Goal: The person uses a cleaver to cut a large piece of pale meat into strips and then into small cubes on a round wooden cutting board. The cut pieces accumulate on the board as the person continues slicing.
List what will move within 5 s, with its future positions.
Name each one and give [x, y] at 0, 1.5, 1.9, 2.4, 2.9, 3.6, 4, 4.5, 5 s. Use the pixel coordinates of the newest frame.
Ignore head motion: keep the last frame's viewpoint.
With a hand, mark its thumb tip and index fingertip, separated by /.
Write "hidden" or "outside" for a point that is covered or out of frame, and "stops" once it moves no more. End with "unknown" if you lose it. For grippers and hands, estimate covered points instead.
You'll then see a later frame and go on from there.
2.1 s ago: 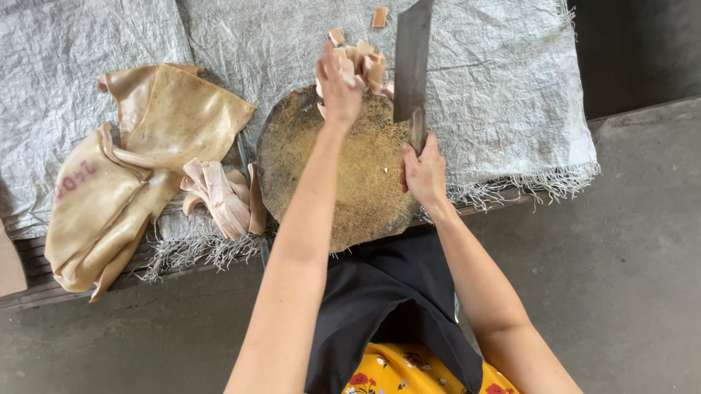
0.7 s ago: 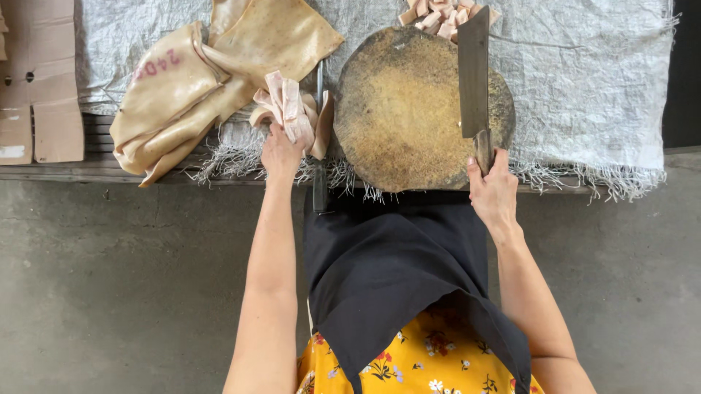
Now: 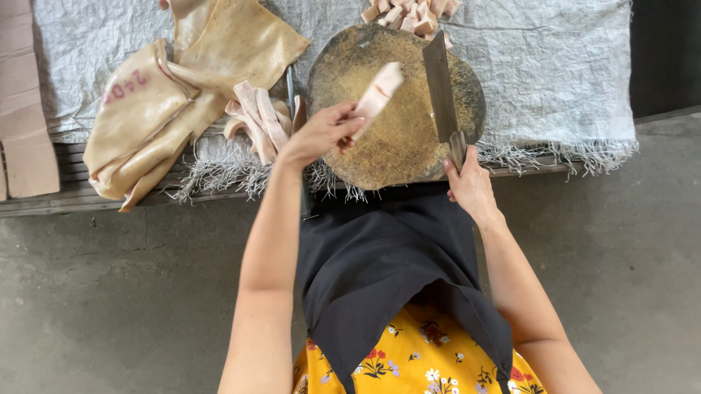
steel cleaver: [441, 96] [401, 108] [439, 61] [405, 67] [397, 100] [387, 94] [364, 114] [424, 100] [427, 102]
pale meat strip: [373, 101] [382, 131] [384, 123] [381, 122] [374, 127] [371, 125] hidden hidden hidden
pale meat strip with tan skin: [299, 115] [299, 115] [299, 115] [299, 115] [299, 115] [299, 115] [301, 127] [278, 115] [384, 110]
left hand: [359, 124]/[366, 119] [357, 135]/[353, 130] [366, 131]/[361, 126] [369, 126]/[366, 121] [366, 123]/[364, 117] [371, 127]/[363, 117] [293, 148]/[285, 143] [278, 116]/[279, 113] [352, 145]/[361, 131]
right hand: [445, 160]/[457, 156] [416, 162]/[432, 158] [435, 147]/[449, 136] [424, 151]/[437, 139] [418, 160]/[430, 160] [411, 159]/[419, 158] [395, 174]/[408, 170] [434, 161]/[446, 162] [434, 163]/[444, 164]

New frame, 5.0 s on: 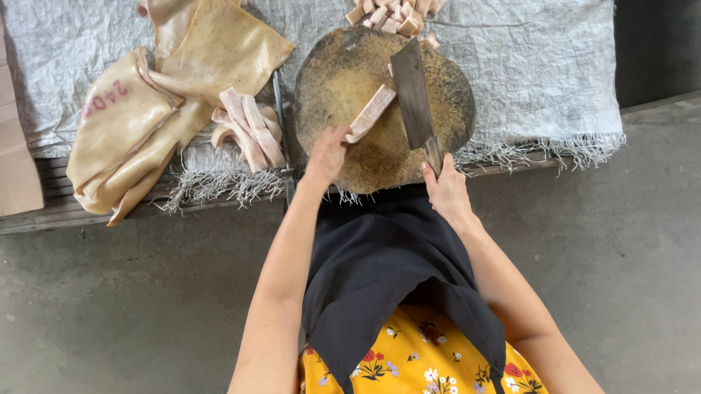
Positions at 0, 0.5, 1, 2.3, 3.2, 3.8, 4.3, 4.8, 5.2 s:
steel cleaver: [414, 103] [380, 71] [386, 107] [381, 104] [383, 93] [381, 109] [367, 114] [373, 88] [382, 120]
pale meat strip with tan skin: [370, 114] [354, 124] [349, 130] [359, 123] [361, 128] [359, 133] [365, 128] hidden hidden
left hand: [341, 148]/[349, 134] [325, 136]/[317, 124] [325, 137]/[319, 133] [337, 134]/[333, 127] [347, 130]/[343, 126] [353, 128]/[349, 125] [355, 129]/[351, 124] [268, 137]/[258, 130] [278, 146]/[262, 145]
right hand: [424, 165]/[434, 165] [413, 160]/[430, 139] [415, 165]/[427, 156] [401, 163]/[417, 155] [411, 159]/[421, 152] [408, 167]/[417, 165] [390, 173]/[406, 167] [404, 170]/[415, 159] [412, 178]/[423, 168]

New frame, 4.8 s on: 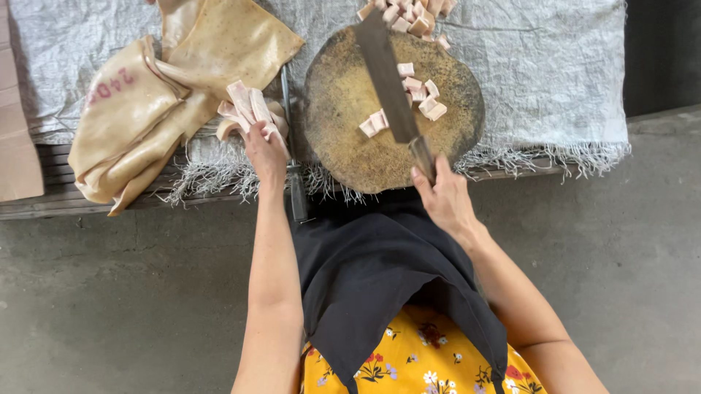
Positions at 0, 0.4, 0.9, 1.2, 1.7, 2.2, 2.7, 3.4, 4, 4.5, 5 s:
steel cleaver: [389, 88] [394, 121] [431, 109] [425, 106] [390, 107] [428, 73] [407, 74] [410, 74] [401, 72] [383, 101] [367, 130]
pale meat strip: [265, 120] [264, 118] [363, 107] [377, 128] [370, 130] [372, 126] [372, 126] [374, 126] [373, 125] [365, 126] hidden
left hand: [277, 132]/[267, 124] [286, 141]/[270, 140] [350, 122]/[354, 121] [347, 128]/[341, 122] [342, 143]/[338, 136] [351, 136]/[346, 129] [357, 133]/[352, 128] [361, 130]/[358, 126] [357, 124]/[359, 115] [361, 125]/[362, 118] [267, 133]/[255, 124]
right hand: [415, 171]/[426, 160] [421, 179]/[432, 170] [438, 172]/[446, 170] [437, 168]/[445, 162] [411, 168]/[426, 161] [426, 160]/[438, 147] [426, 157]/[438, 143] [423, 163]/[436, 150] [420, 160]/[433, 144] [409, 161]/[417, 165] [401, 189]/[411, 181]

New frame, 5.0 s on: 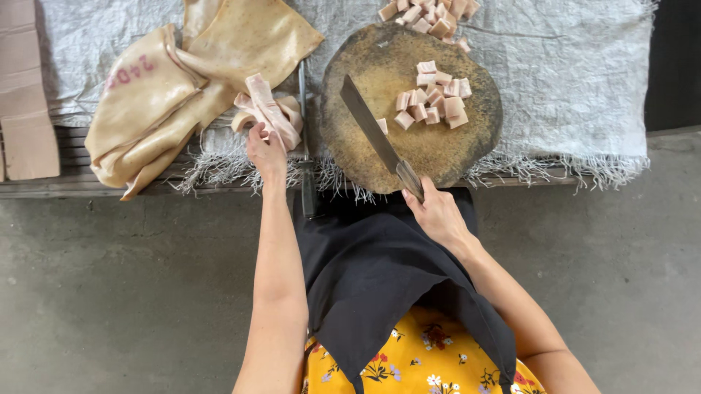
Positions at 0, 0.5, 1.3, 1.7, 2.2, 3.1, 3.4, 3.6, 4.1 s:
steel cleaver: [373, 131] [430, 108] [433, 109] [445, 76] [428, 75] [398, 95] [410, 102] [438, 75] [403, 94]
pale meat strip: [272, 111] [258, 110] [383, 127] [378, 130] [377, 130] [382, 129] [373, 134] [381, 126] [381, 126]
left hand: [272, 131]/[260, 122] [289, 135]/[269, 134] [351, 137]/[346, 131] [346, 140]/[341, 134] [351, 139]/[346, 131] [359, 139]/[355, 130] [360, 135]/[356, 128] [370, 133]/[365, 125] [369, 129]/[368, 121]
right hand: [406, 190]/[416, 184] [443, 172]/[458, 164] [443, 169]/[452, 164] [439, 164]/[456, 149] [441, 156]/[454, 146] [416, 166]/[432, 155] [428, 163]/[441, 155] [442, 153]/[455, 141] [426, 163]/[437, 156]

